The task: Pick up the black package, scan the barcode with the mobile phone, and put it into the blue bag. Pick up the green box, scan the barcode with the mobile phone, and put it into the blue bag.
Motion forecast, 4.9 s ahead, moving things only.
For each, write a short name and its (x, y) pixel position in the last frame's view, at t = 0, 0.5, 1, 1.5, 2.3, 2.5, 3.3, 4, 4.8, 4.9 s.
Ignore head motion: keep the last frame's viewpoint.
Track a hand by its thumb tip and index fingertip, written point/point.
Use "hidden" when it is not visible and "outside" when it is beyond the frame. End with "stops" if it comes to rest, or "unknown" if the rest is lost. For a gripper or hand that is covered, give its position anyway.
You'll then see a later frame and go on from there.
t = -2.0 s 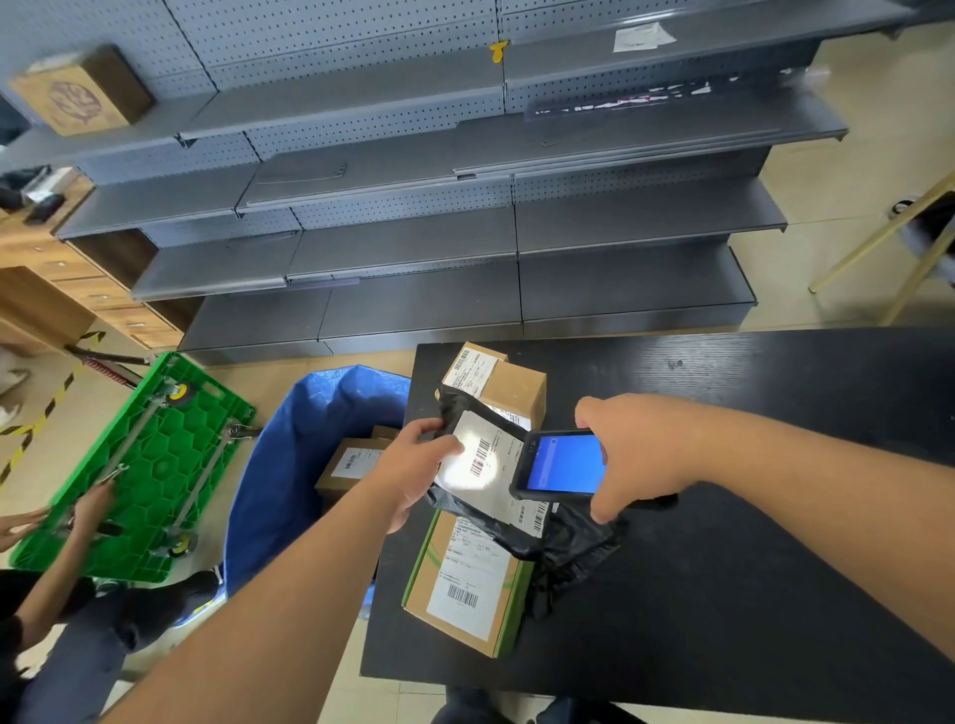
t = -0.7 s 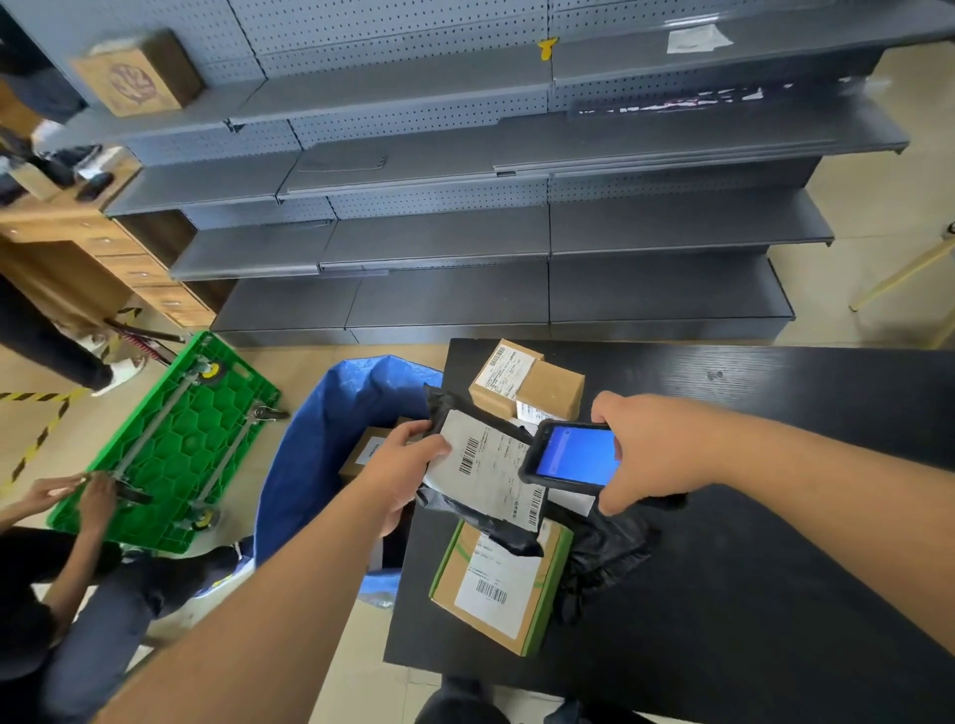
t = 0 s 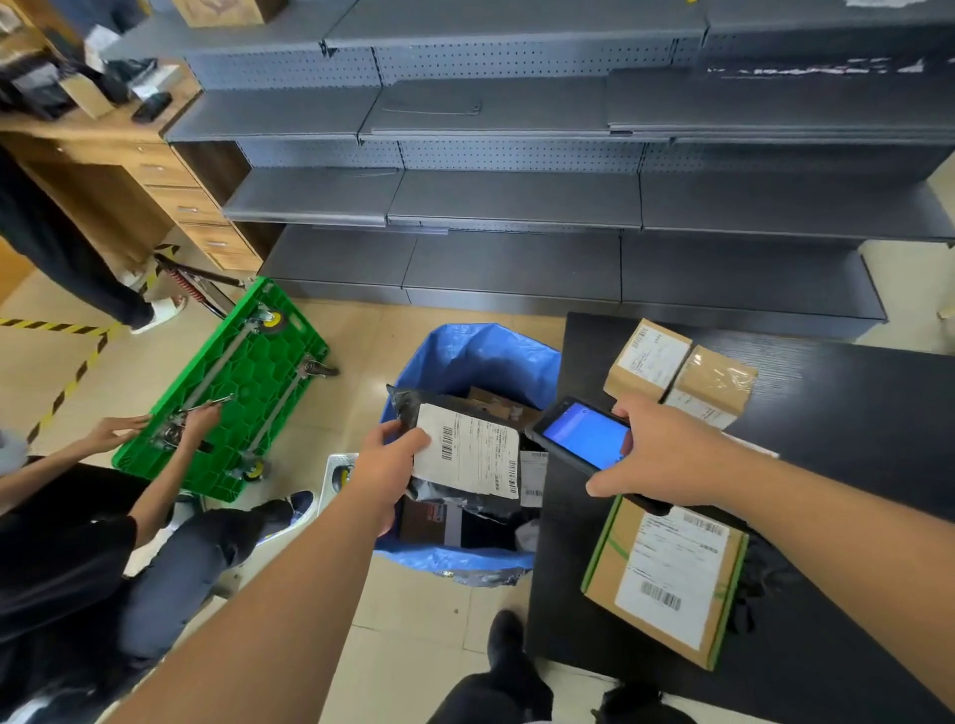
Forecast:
black mobile phone: (594, 442) (554, 450) (561, 456) (630, 485) (827, 550) (866, 574) (898, 603) (860, 584) (782, 547) (769, 545)
flat black package with large label: (463, 452) (428, 481) (449, 517) (449, 517) (449, 517) (449, 517) (449, 517) (449, 517) hidden hidden
green-edged cardboard box: (666, 575) (666, 575) (666, 575) (666, 575) (666, 575) (667, 570) (695, 584) (705, 572) (604, 458) (599, 454)
left hand: (426, 443)/(411, 428) (410, 447)/(381, 427) (420, 435)/(402, 417) (469, 442)/(453, 420) (618, 534)/(585, 508) (634, 567)/(592, 544) (663, 583)/(624, 571) (678, 586)/(660, 588) (593, 506)/(572, 485) (585, 503)/(565, 479)
right hand: (588, 487)/(611, 420) (540, 493)/(571, 430) (546, 499)/(579, 436) (612, 533)/(642, 466) (833, 611)/(847, 539) (874, 630)/(879, 554) (900, 656)/(915, 596) (864, 643)/(874, 574) (781, 604)/(804, 547) (766, 598)/(795, 543)

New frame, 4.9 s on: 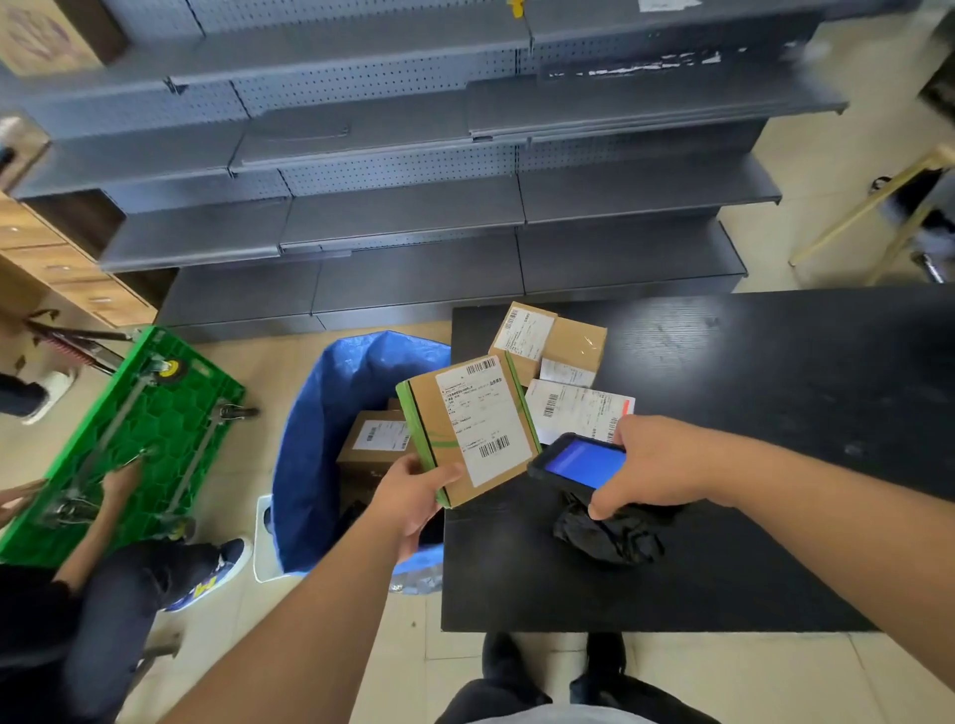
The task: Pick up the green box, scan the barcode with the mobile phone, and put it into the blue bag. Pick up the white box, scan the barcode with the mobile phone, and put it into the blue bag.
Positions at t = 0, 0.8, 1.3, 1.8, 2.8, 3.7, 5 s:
black mobile phone: (591, 467) (562, 474) (574, 470) (561, 437) (450, 417) (491, 436) (690, 446)
green-edged cardboard box: (470, 427) (457, 432) (455, 434) (404, 465) (359, 446) (412, 458) hidden
left hand: (460, 473)/(445, 457) (444, 480)/(429, 459) (447, 481)/(428, 467) (403, 501)/(392, 505) (341, 471)/(334, 476) (388, 459)/(385, 454) (577, 438)/(576, 452)
right hand: (587, 511)/(615, 463) (548, 509)/(583, 471) (565, 512)/(599, 476) (557, 483)/(582, 443) (423, 449)/(476, 418) (464, 469)/(517, 439) (682, 475)/(713, 447)

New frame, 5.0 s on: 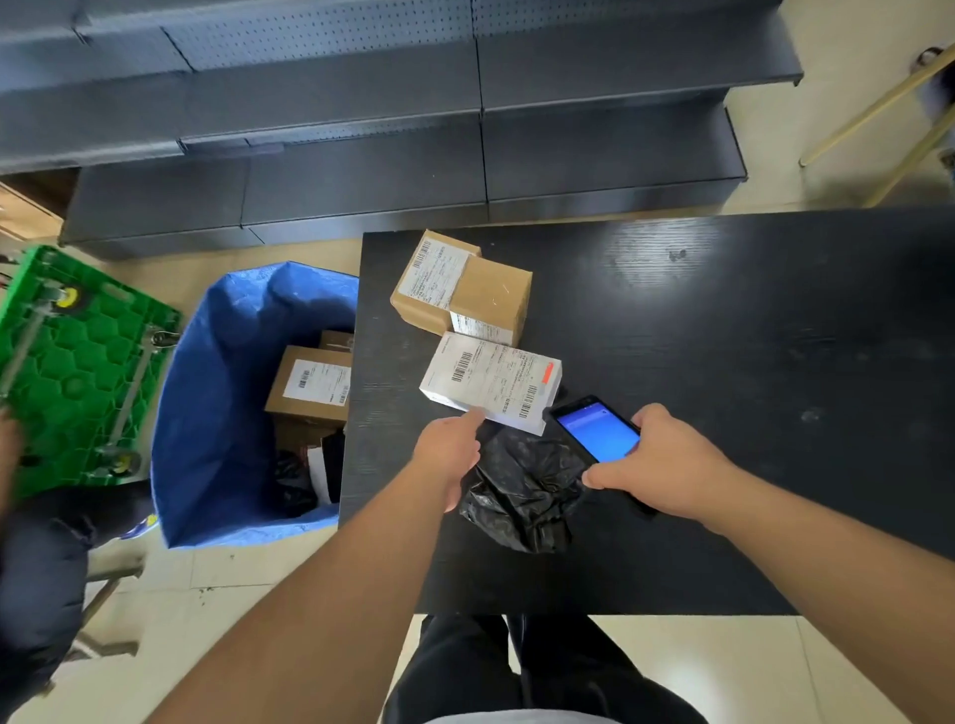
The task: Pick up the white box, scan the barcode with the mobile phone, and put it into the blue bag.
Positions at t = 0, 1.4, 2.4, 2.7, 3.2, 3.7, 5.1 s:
black mobile phone: (603, 439) (468, 449) (434, 458) (446, 453) (421, 470) (432, 478) (258, 433)
white box: (491, 382) (397, 404) (398, 407) (404, 404) (402, 405) (398, 413) (275, 445)
left hand: (483, 412)/(480, 430) (377, 431)/(361, 412) (363, 447)/(350, 417) (368, 448)/(354, 417) (363, 450)/(348, 419) (360, 467)/(343, 435) (192, 465)/(187, 460)
right hand: (584, 479)/(631, 439) (438, 500)/(503, 442) (396, 522)/(476, 438) (410, 513)/(486, 435) (386, 534)/(464, 469) (404, 540)/(471, 486) (212, 473)/(298, 424)

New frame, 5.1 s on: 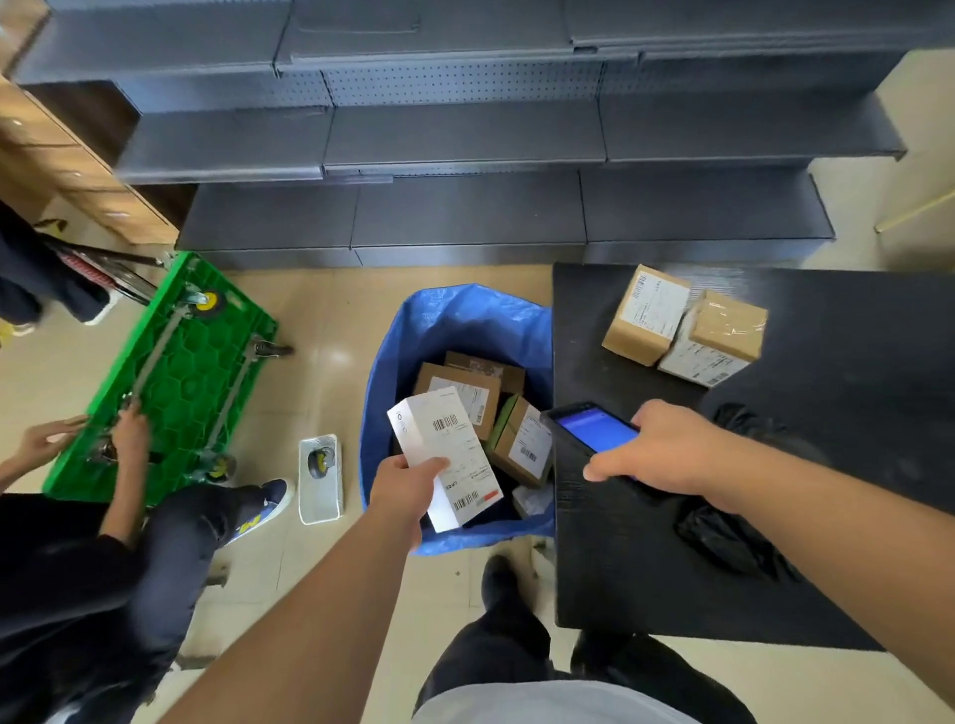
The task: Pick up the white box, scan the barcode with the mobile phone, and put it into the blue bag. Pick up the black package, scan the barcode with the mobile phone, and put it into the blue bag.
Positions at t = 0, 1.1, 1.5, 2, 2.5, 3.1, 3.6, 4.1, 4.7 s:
black mobile phone: (606, 436) (730, 456) (850, 493) outside outside outside outside outside outside
white box: (445, 457) (454, 479) (457, 487) stops
crumpled black package: (742, 515) (742, 515) (742, 515) (742, 515) (761, 487) (748, 483) (751, 495) (786, 443) (759, 455)
left hand: (446, 466)/(436, 462) (537, 460)/(526, 449) (623, 484)/(604, 469) (779, 509)/(732, 481) (824, 514)/(744, 459) (795, 518)/(734, 441) (840, 519)/(725, 464) (889, 468)/(836, 477) (799, 472)/(849, 503)
right hand: (581, 470)/(629, 431) (701, 493)/(763, 460) (829, 530)/(883, 499) outside outside outside outside outside outside

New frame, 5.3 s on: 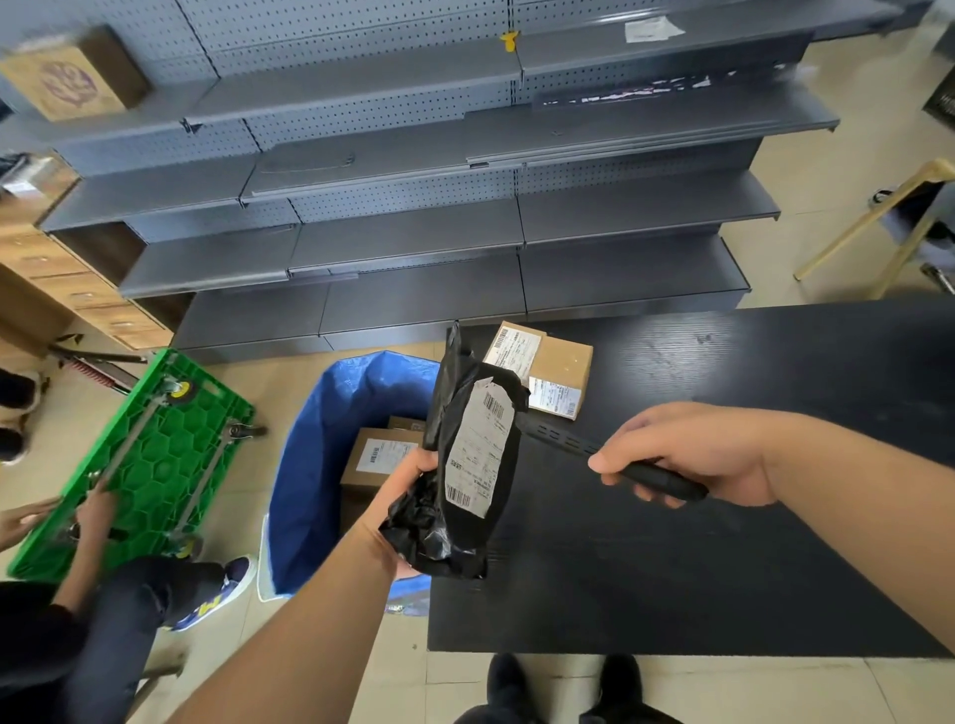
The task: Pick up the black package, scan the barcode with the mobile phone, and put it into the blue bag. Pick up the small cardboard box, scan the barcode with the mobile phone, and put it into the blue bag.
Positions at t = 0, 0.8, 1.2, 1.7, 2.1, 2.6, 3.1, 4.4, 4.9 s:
black mobile phone: (604, 454) (600, 452) (626, 446) (694, 447) (673, 452) (518, 437) (438, 463) (533, 460) (646, 445)
crumpled black package: (463, 455) (460, 460) (464, 466) (479, 493) (470, 512) (396, 526) (367, 510) (356, 501) (356, 501)
left hand: (453, 462)/(474, 490) (450, 460)/(472, 485) (482, 470)/(493, 491) (519, 486)/(530, 511) (507, 499)/(525, 519) (363, 491)/(404, 514) (319, 474)/(325, 498) (432, 441)/(419, 408) (543, 399)/(533, 357)
right hand: (584, 474)/(606, 483) (586, 473)/(602, 479) (609, 463)/(624, 472) (691, 465)/(693, 470) (661, 472)/(674, 475) (484, 454)/(522, 447) (404, 476)/(448, 469) (500, 471)/(541, 468) (622, 455)/(651, 457)

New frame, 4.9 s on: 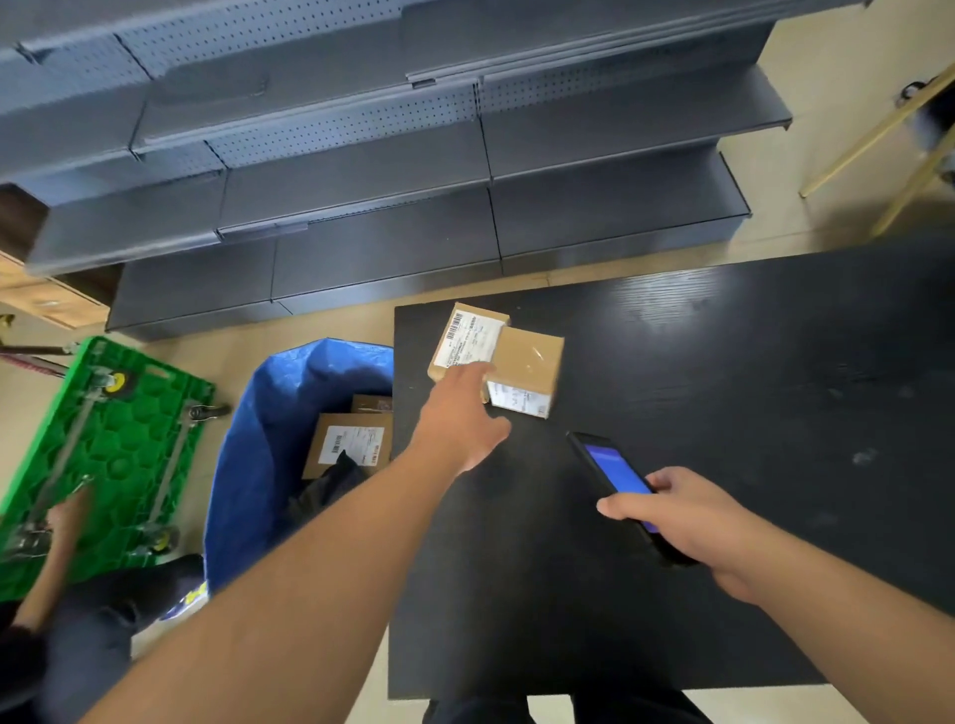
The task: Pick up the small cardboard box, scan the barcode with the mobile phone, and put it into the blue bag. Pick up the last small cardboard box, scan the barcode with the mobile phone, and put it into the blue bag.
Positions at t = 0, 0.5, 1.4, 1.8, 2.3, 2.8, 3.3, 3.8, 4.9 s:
black mobile phone: (627, 488) (696, 469) (636, 521) (538, 563) (454, 630) (460, 671) (449, 670) (422, 667) (404, 632)
small taped cardboard box: (525, 372) (546, 376) (515, 449) (412, 483) (344, 531) (349, 552) (339, 556) (292, 589) (334, 521)
left hand: (500, 419)/(488, 361) (536, 400)/(559, 312) (515, 443)/(476, 397) (373, 483)/(370, 487) (285, 543)/(305, 544) (291, 564)/(312, 568) (283, 567)/(301, 569) (242, 595)/(263, 605) (238, 557)/(246, 555)
right hand: (596, 507)/(633, 499) (668, 482)/(696, 483) (600, 536)/(638, 520) (500, 595)/(548, 562) (427, 701)/(475, 610) outside/(474, 639) outside/(463, 636) outside/(441, 638) (390, 708)/(425, 608)

